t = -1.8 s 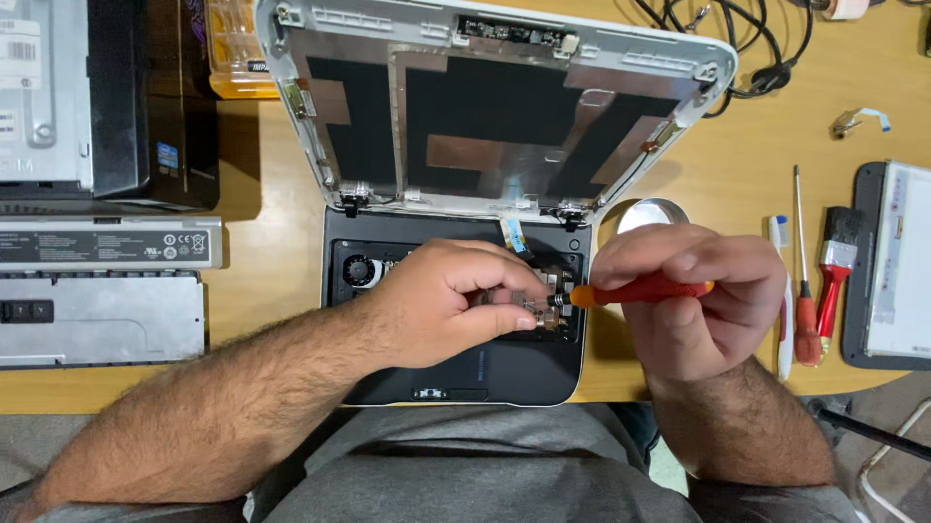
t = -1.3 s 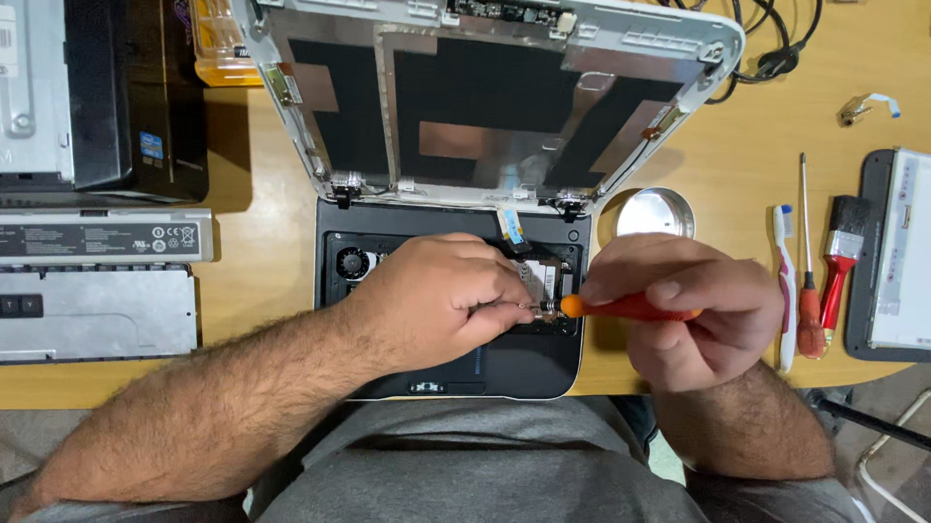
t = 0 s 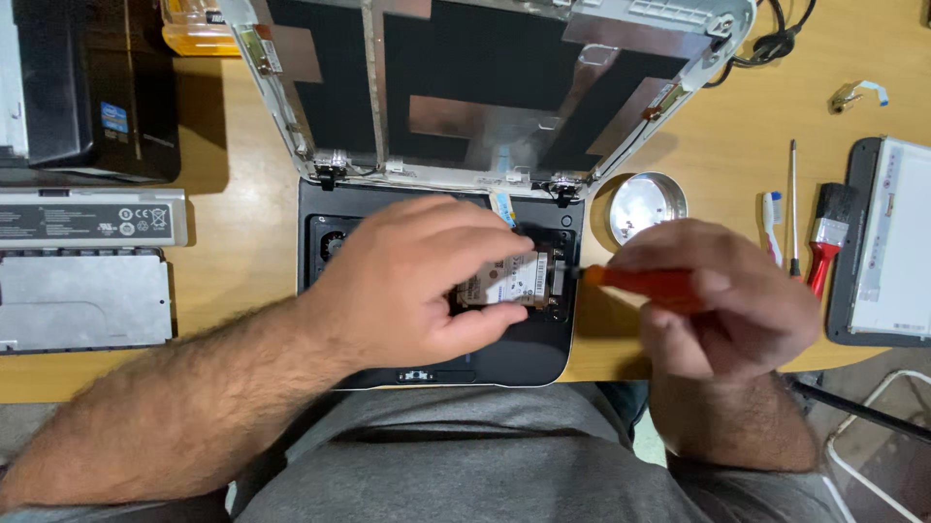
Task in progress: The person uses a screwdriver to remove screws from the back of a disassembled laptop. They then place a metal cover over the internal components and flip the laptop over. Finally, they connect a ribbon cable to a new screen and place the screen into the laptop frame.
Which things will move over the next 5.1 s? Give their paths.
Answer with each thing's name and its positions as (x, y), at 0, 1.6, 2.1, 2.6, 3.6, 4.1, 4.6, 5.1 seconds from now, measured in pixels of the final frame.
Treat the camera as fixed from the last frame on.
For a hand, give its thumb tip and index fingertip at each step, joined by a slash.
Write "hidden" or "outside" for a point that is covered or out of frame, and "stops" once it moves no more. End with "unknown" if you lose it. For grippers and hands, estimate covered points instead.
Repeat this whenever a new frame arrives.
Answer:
red and orange screwdriver: (637, 282) (597, 233) (602, 225) (598, 232) (601, 228) stops
right hand: (653, 310)/(699, 278) (597, 240)/(622, 225) (610, 224)/(621, 211) (601, 233)/(615, 241) (619, 234)/(625, 228) (596, 239)/(633, 241) (620, 236)/(630, 227) (585, 240)/(634, 231)

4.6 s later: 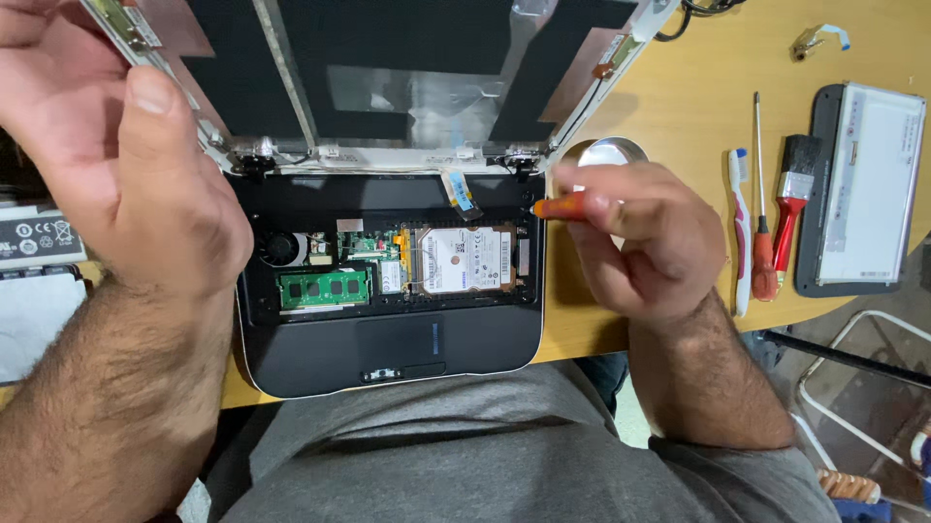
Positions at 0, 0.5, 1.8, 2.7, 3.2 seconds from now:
right hand: (583, 216)/(590, 207) (547, 223)/(595, 210) (583, 210)/(598, 211) (573, 214)/(590, 208) (553, 217)/(577, 209)

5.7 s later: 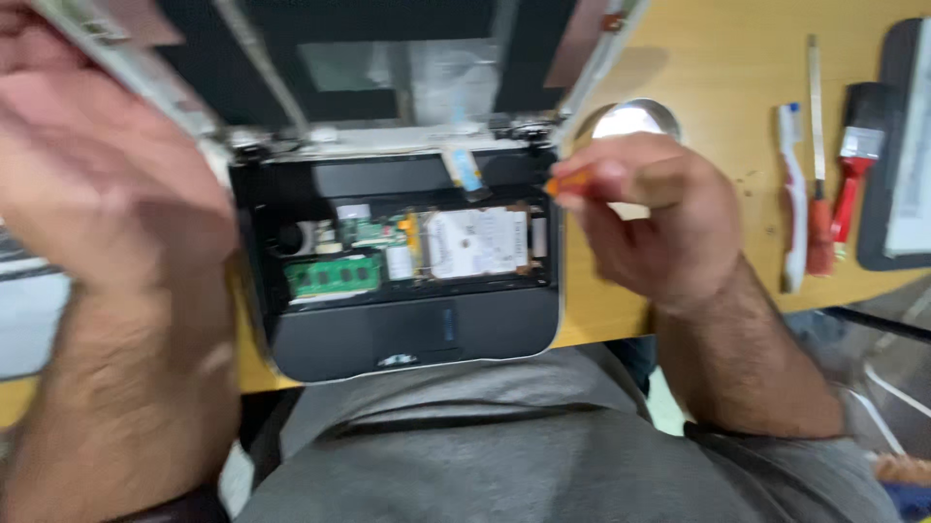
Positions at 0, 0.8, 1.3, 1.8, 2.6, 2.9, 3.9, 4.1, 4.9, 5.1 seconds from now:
red and orange screwdriver: (573, 183) (705, 253) (705, 291) (654, 273) (642, 274) (618, 254) stops
silver metal cover plate: (23, 317) (23, 317) (23, 317) (23, 317) (23, 317) (23, 317) (18, 288) (34, 283) (220, 296) (344, 272)
left hand: outside/(10, 4) (255, 398)/(239, 376) (279, 388)/(245, 346) (285, 390)/(237, 346) (285, 394)/(230, 317) (277, 358)/(236, 279) outside outside (159, 425)/(114, 303) (288, 380)/(279, 272)
right hand: (573, 189)/(599, 167) (688, 284)/(699, 232) (699, 299)/(711, 299) (635, 279)/(663, 316) (628, 270)/(625, 260) (590, 300)/(600, 276) (572, 322)/(579, 307) (575, 317)/(583, 302) (569, 342)/(581, 327) (574, 343)/(587, 327)

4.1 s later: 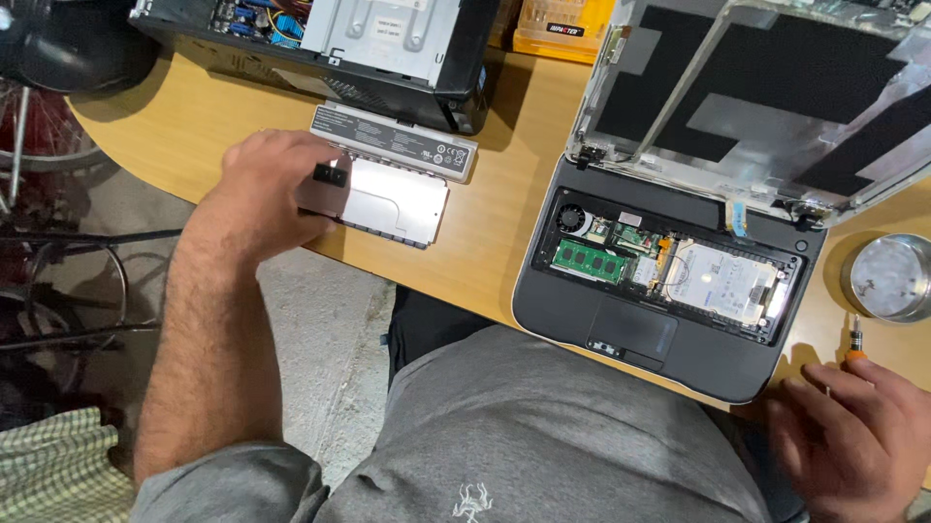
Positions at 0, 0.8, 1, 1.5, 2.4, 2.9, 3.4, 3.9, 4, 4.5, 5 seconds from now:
silver metal cover plate: (361, 192) (494, 247) (595, 271) (659, 260) (670, 261) (662, 261) stops
left hand: (329, 234)/(341, 162) (461, 294)/(482, 204) (555, 306)/(589, 228) (618, 297)/(660, 228) (632, 291)/(672, 229) (637, 302)/(663, 241) (613, 291)/(624, 227) (589, 268)/(591, 227) (592, 268)/(591, 225) (582, 250)/(587, 213) (584, 326)/(596, 241)
right hand: (777, 394)/(796, 381) (790, 398)/(810, 389) (797, 401)/(819, 390) (798, 396)/(819, 387) (769, 393)/(801, 367) (707, 380)/(766, 315) (707, 374)/(771, 315) (711, 332)/(724, 298) (707, 326)/(719, 291) (702, 315)/(724, 271) (714, 318)/(720, 279)

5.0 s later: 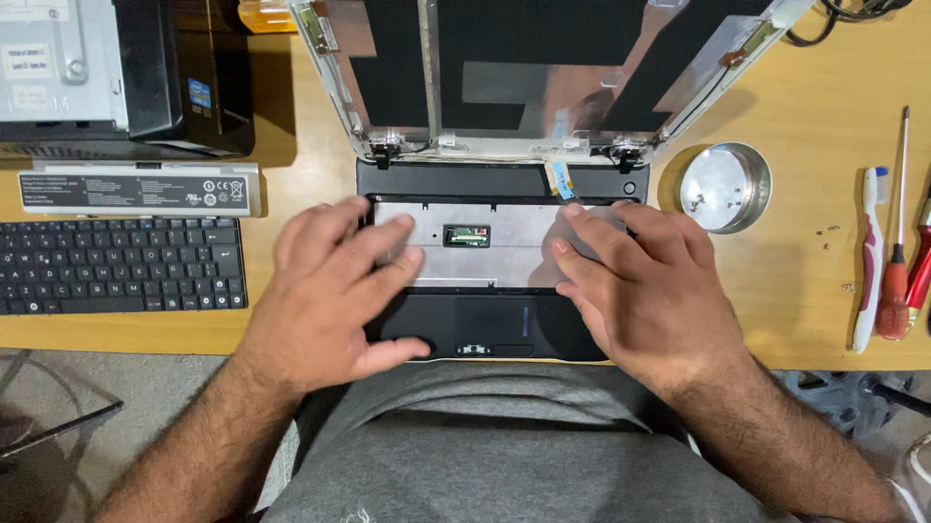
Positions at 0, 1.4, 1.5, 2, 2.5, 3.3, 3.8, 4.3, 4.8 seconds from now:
left hand: (431, 354)/(417, 254) (434, 379)/(417, 265) (439, 367)/(402, 267) (440, 353)/(395, 279) (430, 340)/(394, 279) (430, 347)/(396, 280) (443, 371)/(420, 262) stops
right hand: (569, 284)/(559, 250) (472, 366)/(500, 271) (508, 348)/(544, 283) (603, 354)/(633, 305) (611, 346)/(649, 276) (596, 339)/(633, 291) (576, 361)/(610, 272) (568, 349)/(614, 260) (583, 330)/(611, 264)

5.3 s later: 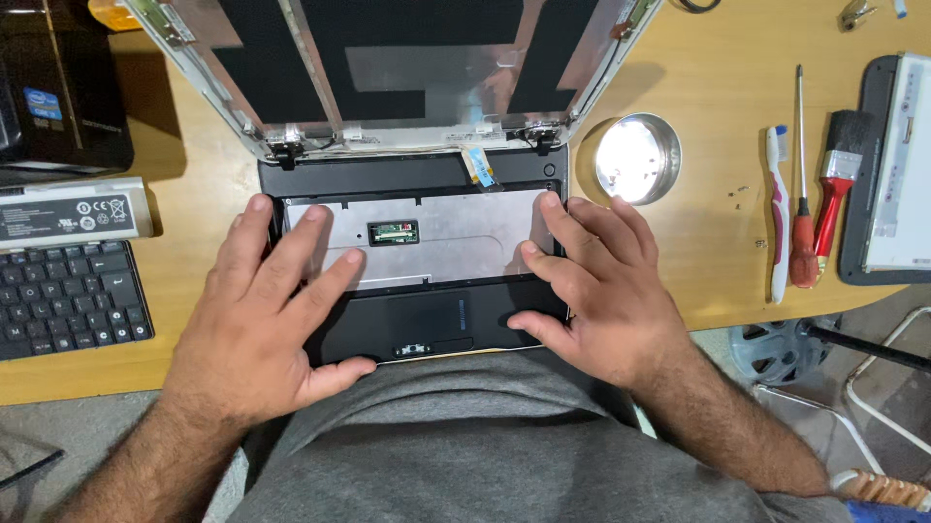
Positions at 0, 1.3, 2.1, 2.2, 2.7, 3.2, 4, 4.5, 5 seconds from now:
red and orange screwdriver: (617, 250) (617, 250) hidden hidden hidden (587, 279) (608, 265) (634, 274) (655, 275)
left hand: (379, 373)/(356, 259) (380, 370)/(379, 265) (365, 354)/(323, 267) (362, 345)/(318, 273) (327, 333)/(288, 303) (302, 332)/(265, 297) (330, 353)/(292, 299) (328, 328)/(300, 266) (213, 124)/outside
right hand: (510, 324)/(526, 253) (457, 375)/(506, 232) (524, 327)/(546, 206) (534, 317)/(553, 235) (532, 349)/(554, 278) (613, 295)/(618, 259) (627, 281)/(622, 250) (644, 273)/(639, 254) (636, 267)/(652, 247)

